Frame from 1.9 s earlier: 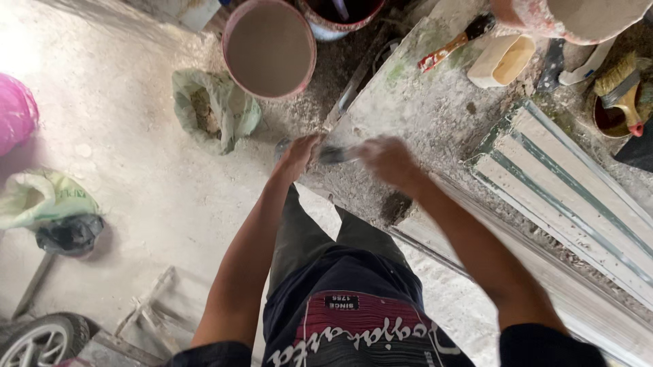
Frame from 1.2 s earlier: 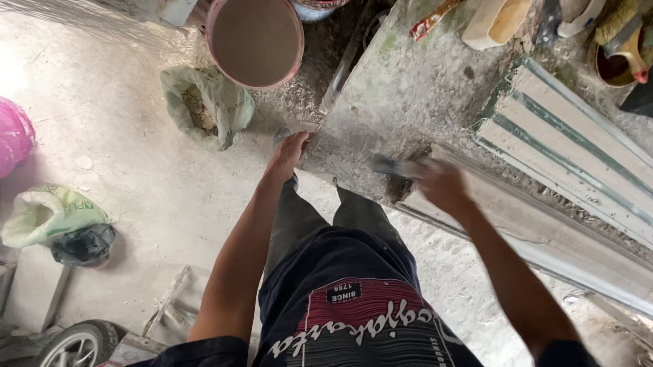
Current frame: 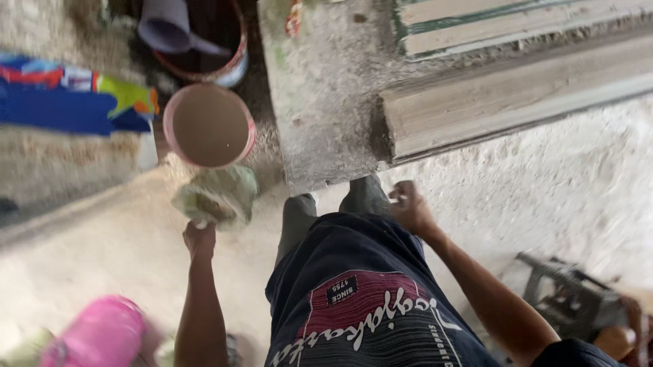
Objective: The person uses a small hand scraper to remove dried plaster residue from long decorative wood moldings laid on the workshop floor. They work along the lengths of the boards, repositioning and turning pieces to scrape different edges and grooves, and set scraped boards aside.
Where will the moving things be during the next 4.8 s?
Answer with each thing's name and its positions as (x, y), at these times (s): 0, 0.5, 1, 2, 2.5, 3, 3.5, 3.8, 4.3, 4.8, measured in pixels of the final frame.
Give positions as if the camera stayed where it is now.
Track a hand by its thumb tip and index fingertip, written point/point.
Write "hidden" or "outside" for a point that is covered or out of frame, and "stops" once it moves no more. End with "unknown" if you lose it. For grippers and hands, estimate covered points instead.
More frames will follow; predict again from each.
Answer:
small metal hand scraper: (394, 200) (397, 182) (489, 162) (425, 180) (577, 132) (575, 132) (530, 142) outside (592, 130) (643, 116)
left hand: (217, 212)/(208, 216) (293, 151)/(288, 133) (405, 141)/(407, 115) (464, 133)/(474, 99) (532, 128)/(532, 95) (516, 127)/(515, 97) (586, 113)/(586, 85) (565, 115)/(574, 88) (555, 116)/(567, 90) outside
right hand: (393, 199)/(397, 182) (416, 168)/(408, 166) (505, 135)/(486, 139) (459, 154)/(441, 153) (600, 111)/(584, 113) (591, 113)/(584, 113) (547, 128)/(543, 123) outside (604, 114)/(613, 106) outside

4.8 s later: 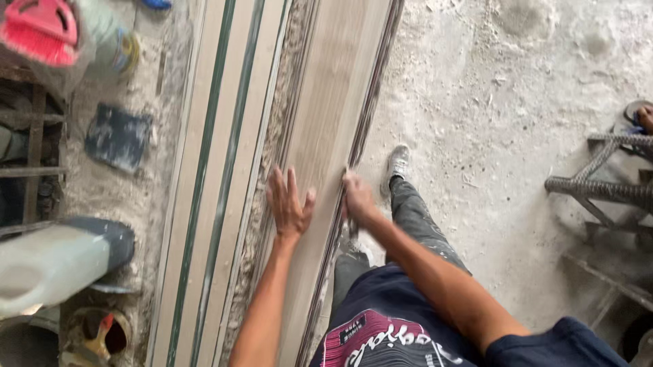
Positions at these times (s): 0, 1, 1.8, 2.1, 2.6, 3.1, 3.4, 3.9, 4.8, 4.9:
small metal hand scraper: (350, 209) outside outside outside outside outside outside outside outside outside
left hand: (316, 187)/(289, 158) (353, 70)/(316, 37) (371, 54)/(332, 19) (370, 66)/(332, 38) (369, 10)/outside outside outside outside outside outside
right hand: (335, 182)/(339, 165) outside outside outside outside outside outside outside outside outside

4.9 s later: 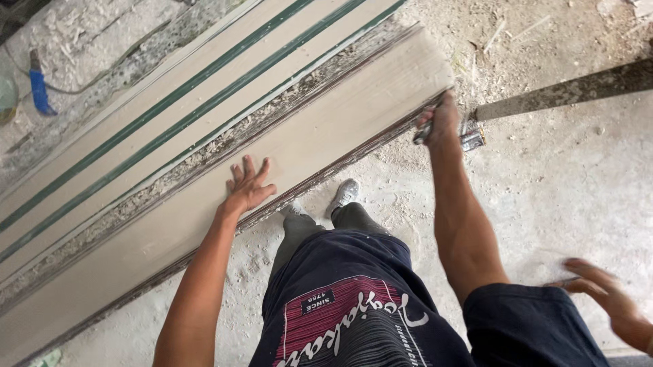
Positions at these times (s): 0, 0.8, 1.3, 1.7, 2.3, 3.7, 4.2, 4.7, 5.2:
small metal hand scraper: (430, 122) (354, 174) (364, 166) (517, 91) (438, 130) (398, 163) (486, 105) (451, 110) (454, 86)
left hand: (276, 191)/(266, 158) (278, 193)/(269, 157) (287, 161)/(281, 151) (391, 121)/(387, 90) (407, 130)/(402, 80) (398, 118)/(404, 79) (415, 111)/(402, 73) (447, 107)/(403, 69) (434, 103)/(402, 65)
right hand: (444, 89)/(424, 101) (376, 132)/(364, 140) (390, 130)/(377, 137) (548, 47)/(527, 59) (434, 126)/(429, 119) (404, 133)/(400, 134) (505, 63)/(488, 77) (446, 103)/(439, 93) (434, 59)/(432, 76)

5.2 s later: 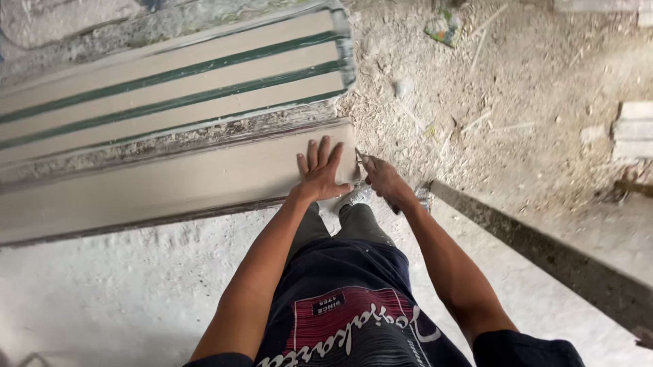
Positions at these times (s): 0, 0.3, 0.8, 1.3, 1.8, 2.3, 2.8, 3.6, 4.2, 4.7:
small metal hand scraper: (375, 180) (364, 119) (359, 131) (376, 118) (416, 107) (293, 114) (370, 99) (348, 109) (214, 130) (161, 143)
left hand: (351, 189)/(339, 143) (310, 167)/(283, 135) (309, 177)/(272, 140) (308, 173)/(270, 137) (296, 167)/(261, 144) (260, 160)/(206, 161) (263, 165)/(206, 164) (189, 165)/(140, 182) (182, 165)/(131, 181) (165, 170)/(114, 184)
right hand: (364, 152)/(365, 161) (356, 123)/(355, 111) (355, 134)/(359, 130) (359, 121)/(358, 116) (404, 114)/(391, 103) (279, 127)/(268, 128) (353, 110)/(330, 107) (311, 121)/(317, 117) (181, 147)/(194, 140) (138, 155)/(152, 152)

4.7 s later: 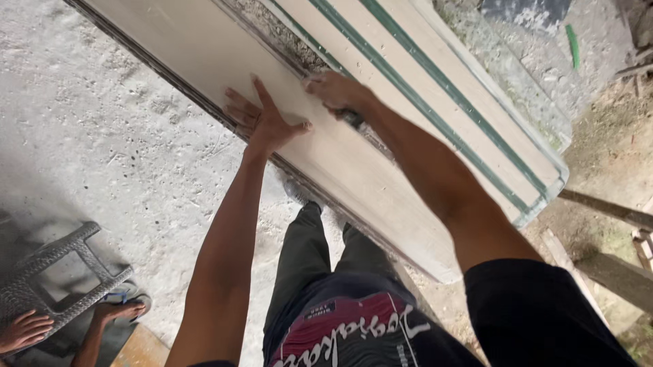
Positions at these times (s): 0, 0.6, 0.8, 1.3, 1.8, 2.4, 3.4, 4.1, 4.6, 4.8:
small metal hand scraper: (339, 104) (340, 106) (259, 30) (334, 104) (255, 29) outside outside outside outside outside
left hand: (310, 124)/(249, 78) (317, 130)/(259, 85) (317, 131)/(264, 82) (191, 32)/outside outside outside outside outside outside outside
right hand: (313, 92)/(313, 92) (302, 81)/(311, 90) outside/(233, 22) (298, 75)/(310, 80) outside outside outside outside outside outside

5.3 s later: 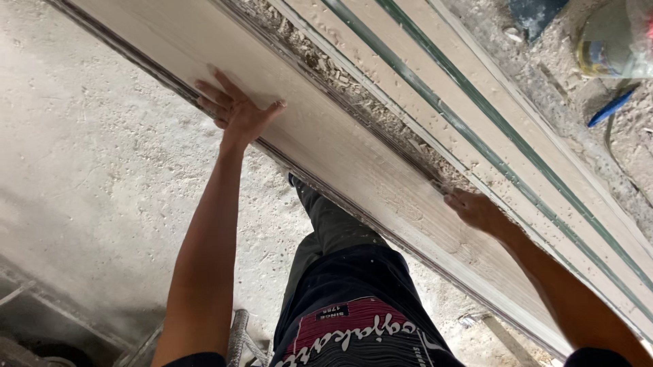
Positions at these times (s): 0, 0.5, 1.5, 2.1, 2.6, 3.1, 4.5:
small metal hand scraper: (457, 200) (280, 41) (312, 83) outside (352, 120) outside outside
left hand: (288, 103)/(212, 69) (294, 99)/(214, 65) (224, 54)/(134, 6) (222, 59)/(147, 8) (152, 1)/outside outside outside
right hand: (445, 199)/(444, 191) (251, 40)/(228, 10) (308, 82)/(293, 61) outside (326, 109)/(331, 103) outside outside

